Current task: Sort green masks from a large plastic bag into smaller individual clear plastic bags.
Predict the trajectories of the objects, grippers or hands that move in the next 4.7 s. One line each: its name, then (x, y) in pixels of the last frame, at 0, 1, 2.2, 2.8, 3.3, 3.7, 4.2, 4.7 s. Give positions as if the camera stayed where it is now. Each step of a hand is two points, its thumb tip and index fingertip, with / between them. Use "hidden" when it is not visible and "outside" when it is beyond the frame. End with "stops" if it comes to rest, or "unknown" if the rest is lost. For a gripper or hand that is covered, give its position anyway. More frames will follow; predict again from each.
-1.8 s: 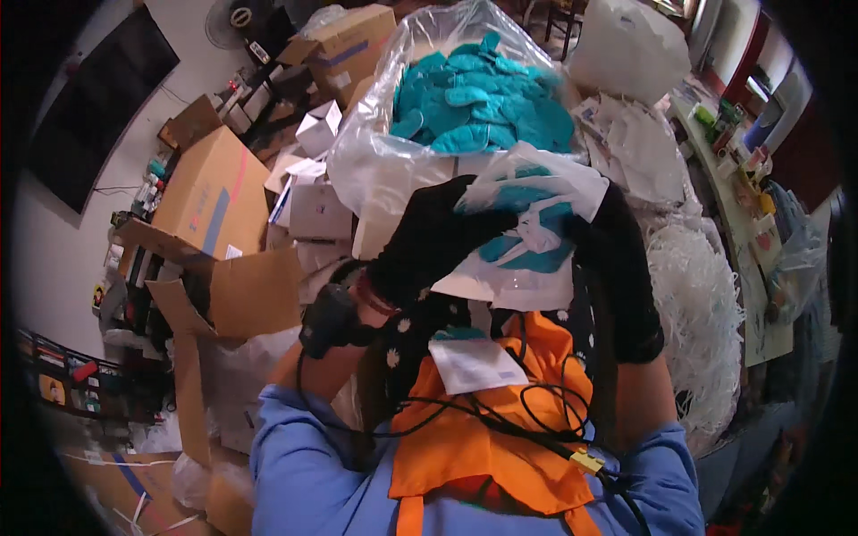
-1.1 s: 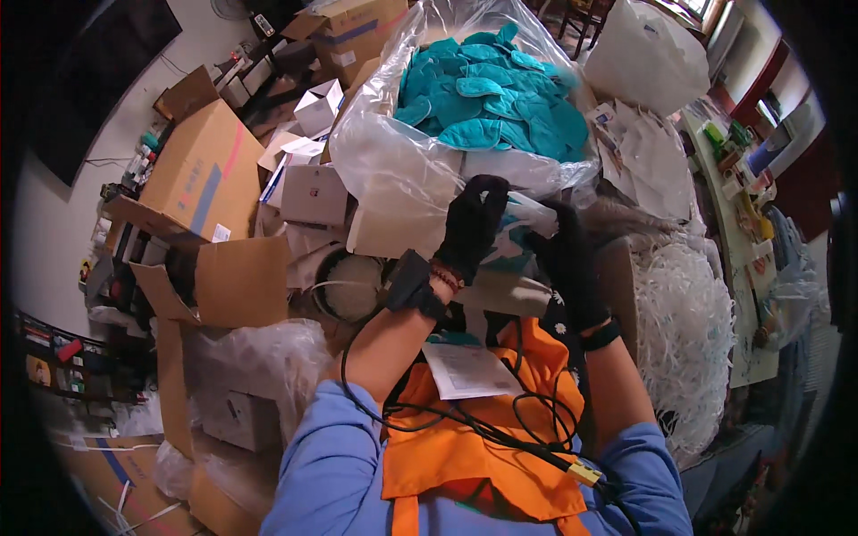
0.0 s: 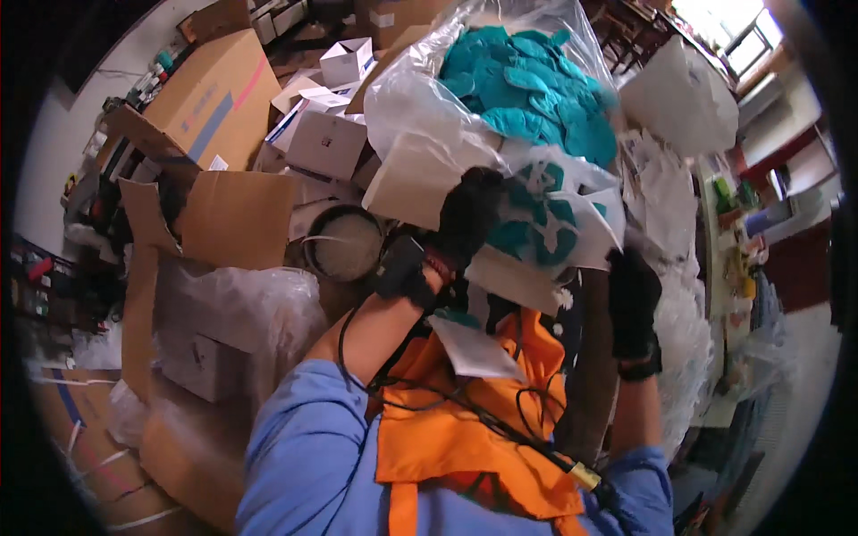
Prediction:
bunch of clear and white mask wrappers: (570, 214) (629, 235) (678, 276) (562, 290) (564, 265) (568, 274) (555, 270) (663, 229)
bunch of teal masks: (534, 214) (530, 208) (538, 216) (552, 212) (593, 203) (589, 209) (595, 210) (554, 209)
left hand: (498, 195)/(501, 182) (558, 228)/(566, 218) (520, 218)/(525, 192) (570, 198)/(569, 186) (534, 200)/(533, 180) (550, 207)/(554, 206) (552, 220)/(560, 216) (530, 208)/(520, 196)
right hand: (619, 253)/(619, 252) (658, 278)/(652, 271) (658, 328)/(668, 317) (606, 269)/(606, 251) (612, 248)/(612, 235) (622, 252)/(623, 237) (611, 250)/(609, 243) (679, 276)/(682, 264)

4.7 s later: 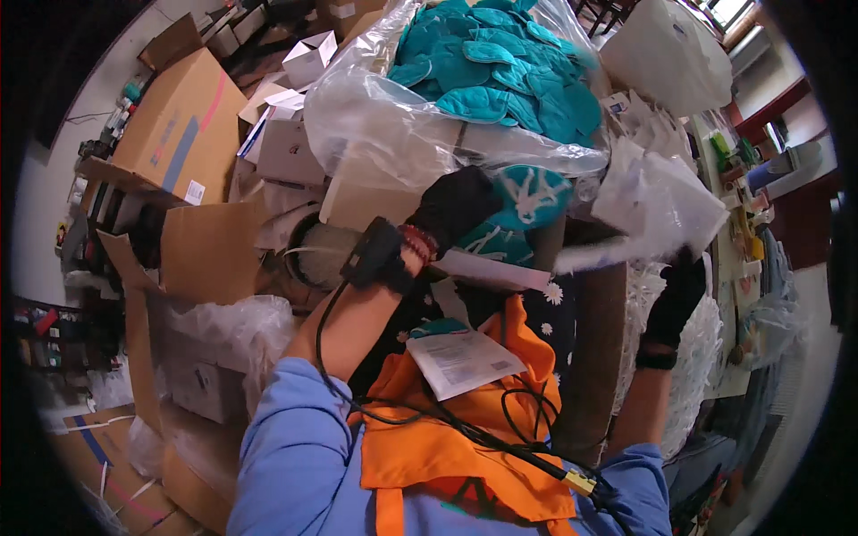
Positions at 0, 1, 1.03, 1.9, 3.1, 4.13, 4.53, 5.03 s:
single clear and white mask wrapper: (463, 362) (475, 355) (477, 348) (556, 249) hidden hidden hidden hidden
bunch of teal masks: (528, 196) (505, 215) (505, 215) hidden hidden hidden hidden hidden
single teal mask: (440, 328) hidden hidden (526, 240) (495, 250) (495, 250) (495, 250) hidden
pile of empty white wrappers: (652, 131) (652, 131) (652, 131) (652, 131) (644, 148) (634, 158) stops
left hand: (499, 200)/(487, 187) (455, 333)/(467, 314) (454, 332)/(467, 312) (488, 254)/(486, 231) (457, 270)/(469, 246) (482, 280)/(476, 250) (468, 294)/(470, 268) (477, 230)/(477, 219)
right hand: (678, 256)/(681, 242) (619, 277)/(627, 262) (605, 295)/(610, 280) (600, 276)/(597, 271) (650, 166)/(672, 138) (623, 200)/(620, 173) (567, 244)/(563, 224) (519, 236)/(518, 214)

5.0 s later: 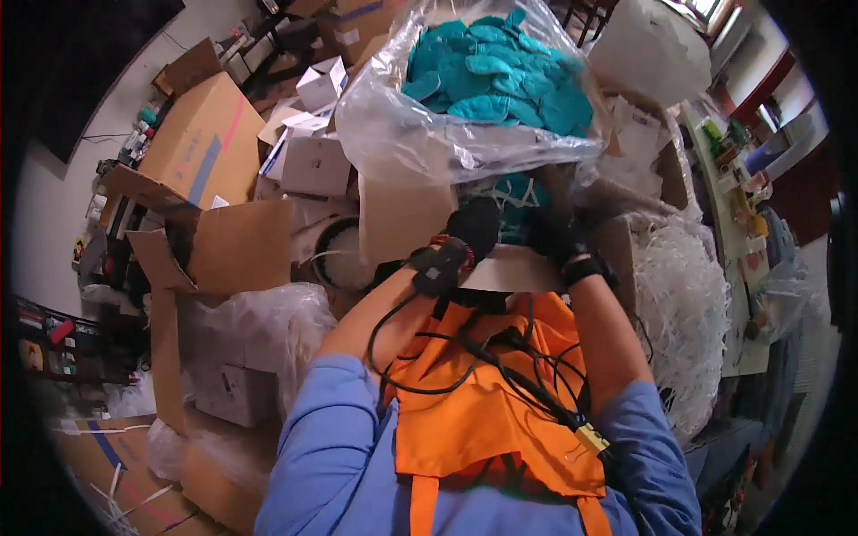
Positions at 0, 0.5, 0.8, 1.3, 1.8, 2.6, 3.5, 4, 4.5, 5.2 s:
stack of teal masks: (515, 214) (513, 213) (552, 210) (606, 211) (576, 220) (571, 210) (561, 197) (561, 218) (558, 211) (589, 228)
bunch of white ear straps: hidden (509, 216) (551, 208) (605, 253) (590, 255) (541, 281) (565, 254) (587, 241) (587, 243) (556, 259)
left hand: (490, 226)/(489, 216) (486, 218)/(483, 212) (512, 212)/(532, 193) (546, 241)/(580, 215) (566, 254)/(564, 214) (543, 250)/(556, 232) (545, 230)/(546, 232) (565, 261)/(566, 242) (563, 274)/(558, 252) (543, 252)/(554, 251)
right hand: (529, 228)/(526, 209) (525, 216)/(523, 202) (588, 214)/(594, 192) (616, 246)/(612, 234) (593, 264)/(589, 246) (594, 245)/(594, 224) (557, 263)/(547, 258) (633, 239)/(620, 218) (621, 250)/(605, 231) (595, 260)/(590, 239)

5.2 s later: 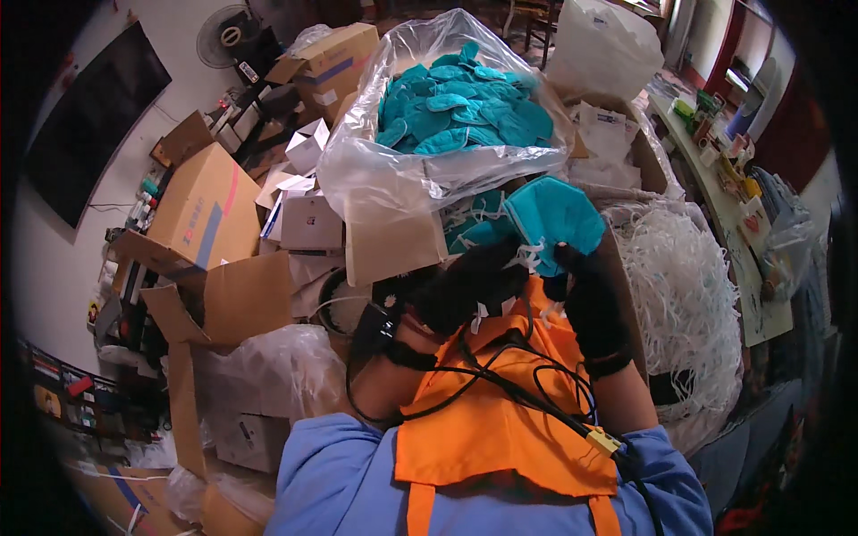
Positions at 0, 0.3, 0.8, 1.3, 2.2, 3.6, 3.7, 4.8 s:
stack of teal masks: (554, 221) (565, 216) (537, 223) (527, 239) (540, 247) (541, 249) (547, 253) (452, 108)
bunch of white ear straps: (528, 257) (527, 251) (479, 257) (485, 286) (483, 299) (576, 252) (586, 255) (592, 268)
left hand: (513, 253)/(529, 252) (483, 250)/(512, 254) (455, 210)/(468, 227) (490, 230)/(503, 221) (502, 267)/(515, 246) (550, 279)/(545, 256) (552, 292)/(549, 263) (487, 144)/(502, 130)
right hand: (564, 248)/(558, 231) (560, 250)/(556, 252) (517, 261)/(513, 250) (512, 278)/(504, 267) (532, 271)/(527, 259) (612, 236)/(591, 234) (617, 230)/(597, 230) (622, 228)/(614, 203)

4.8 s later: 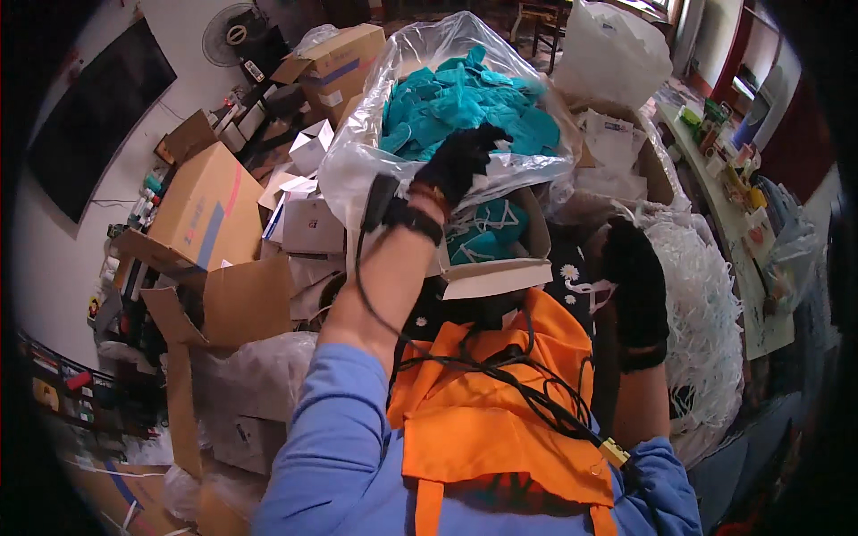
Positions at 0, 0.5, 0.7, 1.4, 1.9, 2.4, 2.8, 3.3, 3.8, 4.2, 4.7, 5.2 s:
bunch of white ear straps: (594, 284) (553, 231) (550, 235) (559, 251) (562, 248) (567, 253) (572, 254) (569, 255) (565, 251) (562, 255) (575, 268) (554, 262)
left hand: (489, 153)/(505, 138) (553, 276)/(566, 236) (554, 291)/(566, 236) (527, 291)/(544, 266) (538, 289)/(542, 274) (534, 304)/(539, 290) (520, 296)/(531, 281) (534, 297)/(543, 290) (539, 313)/(553, 309) (538, 305)/(544, 309) (548, 316)/(549, 317) (535, 319)/(551, 300)
right hand: (627, 244)/(619, 217) (538, 245)/(534, 233) (536, 254)/(530, 243) (564, 236)/(546, 238) (561, 247)/(547, 245) (572, 243)/(560, 241) (583, 238)/(574, 235) (574, 247)/(567, 238) (555, 254)/(553, 245) (548, 263)/(551, 255) (584, 267)/(574, 251) (558, 262)/(549, 250)

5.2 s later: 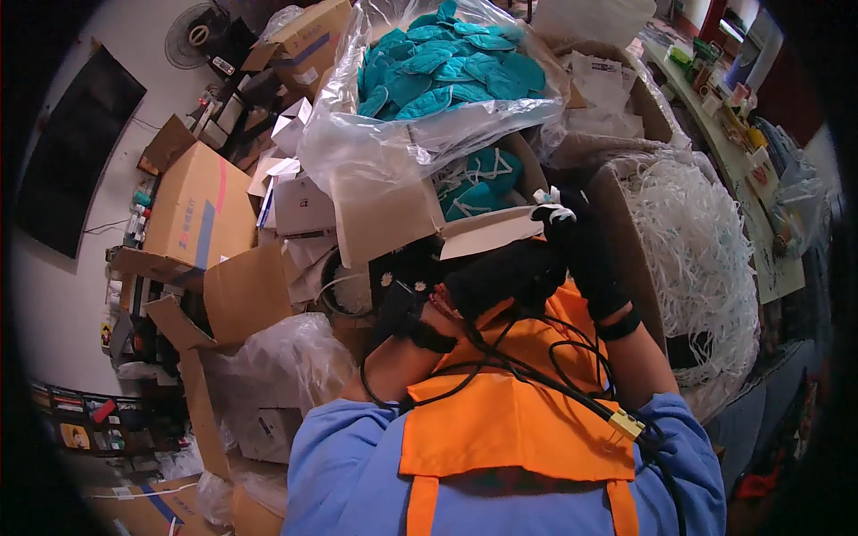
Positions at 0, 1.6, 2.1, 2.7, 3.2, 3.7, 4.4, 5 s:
bunch of white ear straps: (554, 209) (587, 243) (590, 239) (572, 263) (555, 284) (549, 264) (545, 275) (547, 273)
left hand: (540, 271)/(555, 250) (583, 296)/(585, 262) (571, 269)/(578, 273) (534, 281)/(556, 265) (526, 280)/(540, 266) (543, 274)/(544, 247) (530, 281)/(542, 247) (540, 294)/(536, 279)
right hand: (558, 208)/(546, 196) (613, 194)/(610, 161) (635, 196)/(636, 172) (542, 275)/(532, 238) (553, 275)/(538, 272) (550, 272)/(536, 255) (547, 276)/(536, 273) (554, 268)/(545, 265)

